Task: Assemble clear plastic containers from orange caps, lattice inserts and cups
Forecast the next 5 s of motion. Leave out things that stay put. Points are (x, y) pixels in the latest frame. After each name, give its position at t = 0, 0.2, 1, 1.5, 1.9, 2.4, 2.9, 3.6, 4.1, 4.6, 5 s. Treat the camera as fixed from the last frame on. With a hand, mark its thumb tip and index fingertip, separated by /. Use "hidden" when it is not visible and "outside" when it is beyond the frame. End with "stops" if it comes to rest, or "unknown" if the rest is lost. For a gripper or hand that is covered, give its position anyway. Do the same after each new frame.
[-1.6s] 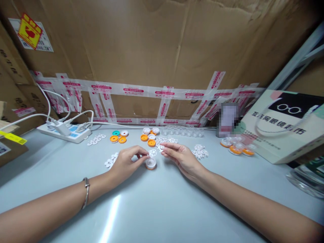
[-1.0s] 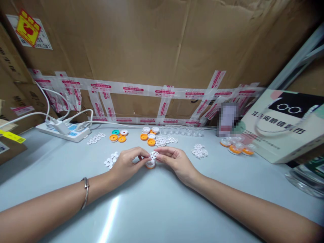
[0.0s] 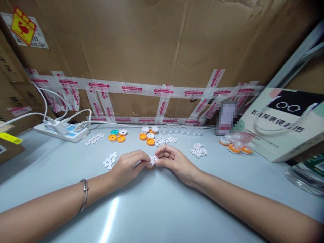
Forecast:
white lattice insert: hidden hidden hidden (172, 141) (174, 133) (161, 148) (155, 158) (155, 162) (152, 161) stops
left hand: (148, 161)/(151, 165) (148, 160)/(153, 161) (146, 158)/(150, 160) (146, 158)/(150, 160) (146, 157)/(148, 158) (146, 157)/(149, 158) (146, 158)/(149, 161) (147, 161)/(150, 164) (152, 168)/(149, 160) stops
right hand: (154, 162)/(156, 155) (156, 156)/(155, 154) (173, 137)/(172, 137) (172, 141)/(170, 143) (172, 133)/(171, 131) (159, 153)/(158, 145) (153, 161)/(150, 155) (153, 167)/(156, 159) (155, 158)/(153, 154) (152, 159)/(148, 157) (151, 160)/(145, 160)

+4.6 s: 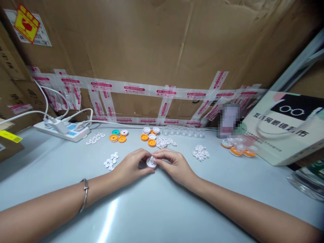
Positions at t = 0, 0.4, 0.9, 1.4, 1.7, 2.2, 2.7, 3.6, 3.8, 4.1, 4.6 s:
clear plastic cup: (202, 134) (202, 134) (202, 134) (202, 134) (203, 132) (195, 119) (161, 150) (155, 158) stops
right hand: (154, 160)/(150, 159) (153, 162)/(148, 161) (153, 163)/(148, 163) (201, 128)/(200, 122) (200, 135)/(199, 130) (195, 121)/(195, 113) (159, 156)/(156, 147) (155, 162)/(152, 156) (155, 162)/(153, 156) (154, 160)/(156, 157) (157, 158)/(158, 154)

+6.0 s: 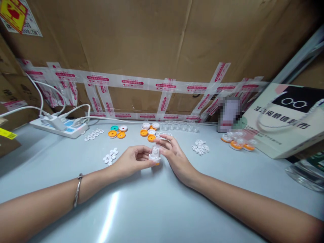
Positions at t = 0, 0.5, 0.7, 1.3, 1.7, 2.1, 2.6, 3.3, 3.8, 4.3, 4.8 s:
orange cap with white lens holder: (154, 160) (154, 160) (154, 158) (192, 127) (216, 133) (219, 137) stops
clear plastic cup: (155, 152) (155, 151) (156, 152) (194, 123) (216, 130) (219, 133) (221, 135) stops
left hand: (157, 164)/(156, 157) (158, 164)/(156, 157) (157, 163)/(153, 156) (156, 162)/(152, 154) (156, 160)/(154, 158) (156, 161)/(154, 160) (125, 127)/(128, 127) (104, 127)/(104, 132) (146, 157)/(143, 159) (139, 142)/(138, 144) (122, 135)/(123, 138)
right hand: (156, 150)/(160, 137) (155, 153)/(158, 137) (152, 159)/(155, 143) (186, 131)/(189, 124) (214, 135)/(211, 129) (218, 137)/(216, 135) (209, 126)/(213, 125) (203, 119)/(202, 121) (163, 150)/(161, 152) (155, 170)/(152, 163) (156, 170)/(153, 164)

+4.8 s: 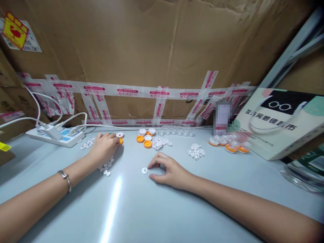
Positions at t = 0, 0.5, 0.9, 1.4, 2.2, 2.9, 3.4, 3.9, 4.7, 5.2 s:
orange cap: (120, 141) (145, 169) (146, 170) (146, 169) (145, 170) (145, 170) (149, 169) (148, 169) (150, 166) (150, 166)
small white centre gear: hidden hidden hidden hidden hidden (135, 159) hidden hidden (149, 163) (149, 163)
left hand: (118, 142)/(119, 145) (138, 169)/(143, 173) (139, 168)/(143, 174) (121, 150)/(123, 152) (82, 155)/(84, 161) (137, 158)/(136, 161) (145, 167)/(147, 170) (145, 168)/(147, 170) (142, 166)/(150, 167) (142, 167)/(150, 167)
right hand: (151, 177)/(149, 171) (147, 180)/(148, 164) (146, 178)/(144, 167) (147, 175)/(145, 169) (148, 175)/(145, 169) (147, 175)/(143, 167) (147, 175)/(145, 169) (147, 174)/(144, 167) (151, 169)/(149, 165) (150, 169)/(148, 167)

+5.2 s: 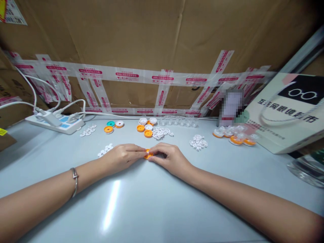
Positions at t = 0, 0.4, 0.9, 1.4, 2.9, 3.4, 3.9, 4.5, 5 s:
small white gear: hidden hidden hidden hidden hidden hidden hidden (132, 147) (151, 148)
left hand: (140, 155)/(149, 156) (140, 155)/(149, 157) (129, 138)/(134, 142) (110, 145)/(112, 149) (139, 155)/(145, 158) (140, 158)/(143, 162) (110, 146)/(114, 149) (130, 145)/(130, 148) (143, 153)/(147, 153)
right hand: (149, 158)/(147, 156) (149, 158)/(147, 158) (149, 158)/(147, 158) (149, 158)/(149, 154) (148, 159)/(148, 155) (148, 159)/(148, 154) (146, 163)/(147, 154) (149, 154)/(150, 149) (154, 150)/(149, 151)

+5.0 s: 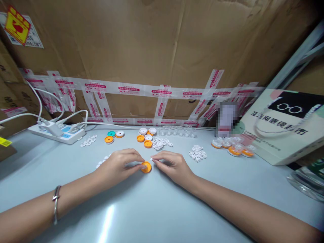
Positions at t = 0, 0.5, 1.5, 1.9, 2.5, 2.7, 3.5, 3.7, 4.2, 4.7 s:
orange cap: (146, 167) (148, 168) (147, 168) (147, 168) (148, 164) (149, 161) (151, 159) stops
small white gear: (144, 167) hidden hidden (145, 167) (145, 165) (146, 162) (149, 160) (149, 159) hidden hidden
small white gear: (152, 159) (148, 165) (150, 168) (149, 166) (150, 164) (151, 160) (153, 158) (154, 157) (154, 157) hidden
round white cap insert: (143, 130) (143, 130) (143, 130) (143, 130) (143, 130) (143, 130) (144, 130) (142, 142) (147, 153) (149, 156)
left hand: (143, 165)/(148, 165) (145, 170)/(149, 172) (146, 170)/(146, 175) (145, 171)/(147, 169) (144, 167)/(146, 160) (144, 164)/(145, 157) (148, 130)/(149, 128) (142, 141)/(147, 138) (149, 154)/(152, 151) (150, 158)/(152, 155)
right hand: (155, 162)/(149, 162) (153, 168)/(149, 170) (155, 172)/(150, 173) (155, 172)/(148, 170) (148, 172)/(149, 155) (148, 169)/(152, 154) (149, 165)/(155, 151) stops

